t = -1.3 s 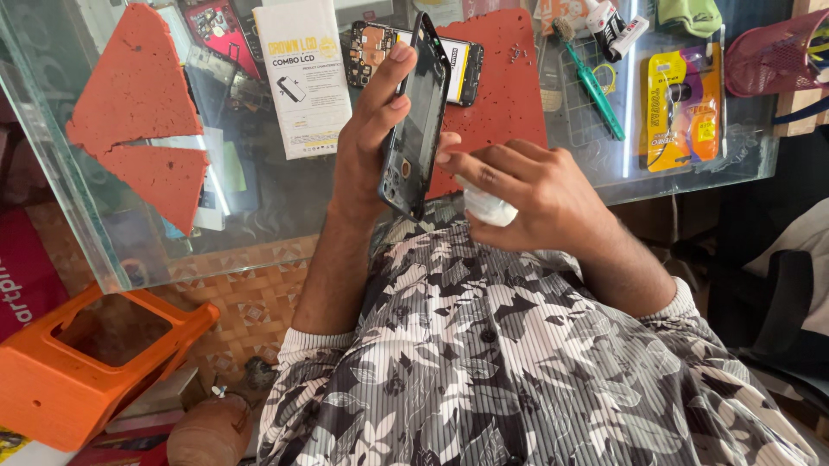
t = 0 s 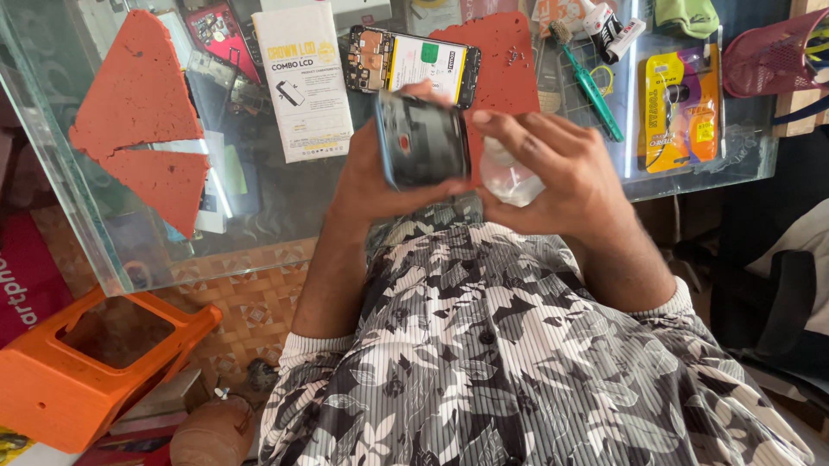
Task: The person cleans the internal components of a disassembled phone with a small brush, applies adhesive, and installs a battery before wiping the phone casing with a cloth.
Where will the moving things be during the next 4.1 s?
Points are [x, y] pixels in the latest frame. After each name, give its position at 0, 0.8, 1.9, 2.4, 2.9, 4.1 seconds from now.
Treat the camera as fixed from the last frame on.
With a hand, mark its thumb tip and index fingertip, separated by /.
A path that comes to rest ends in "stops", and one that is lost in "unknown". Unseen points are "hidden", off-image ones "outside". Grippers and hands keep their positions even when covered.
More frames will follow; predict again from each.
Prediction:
black phone back casing: [422, 140] [438, 181] [430, 173] [414, 163] [420, 136] [423, 173]
clear plastic bottle: [509, 173] [507, 149] [646, 113] hidden hidden hidden
green cleaning brush: [592, 92] [592, 92] [592, 92] [592, 92] [592, 92] [486, 143]
left hand: [454, 188]/[428, 97] [408, 201]/[469, 176] [425, 144]/[448, 180] [372, 126]/[410, 120] [388, 187]/[392, 101] [467, 189]/[412, 149]
right hand: [489, 182]/[485, 105] [475, 156]/[479, 79] [600, 115]/[666, 56] unknown

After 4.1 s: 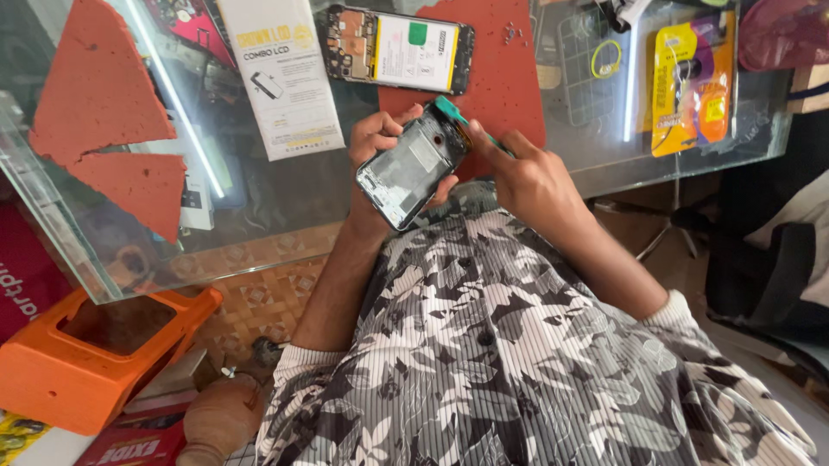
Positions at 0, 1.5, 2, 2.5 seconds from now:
black phone back casing: [411, 166] [423, 166] [427, 172] [442, 173]
green cleaning brush: [477, 132] [497, 163] [487, 180] [532, 146]
left hand: [458, 181]/[397, 143] [461, 186]/[410, 148] [464, 194]/[413, 159] [473, 195]/[430, 189]
right hand: [508, 176]/[477, 129] [530, 195]/[498, 153] [526, 210]/[495, 172] [533, 178]/[531, 126]

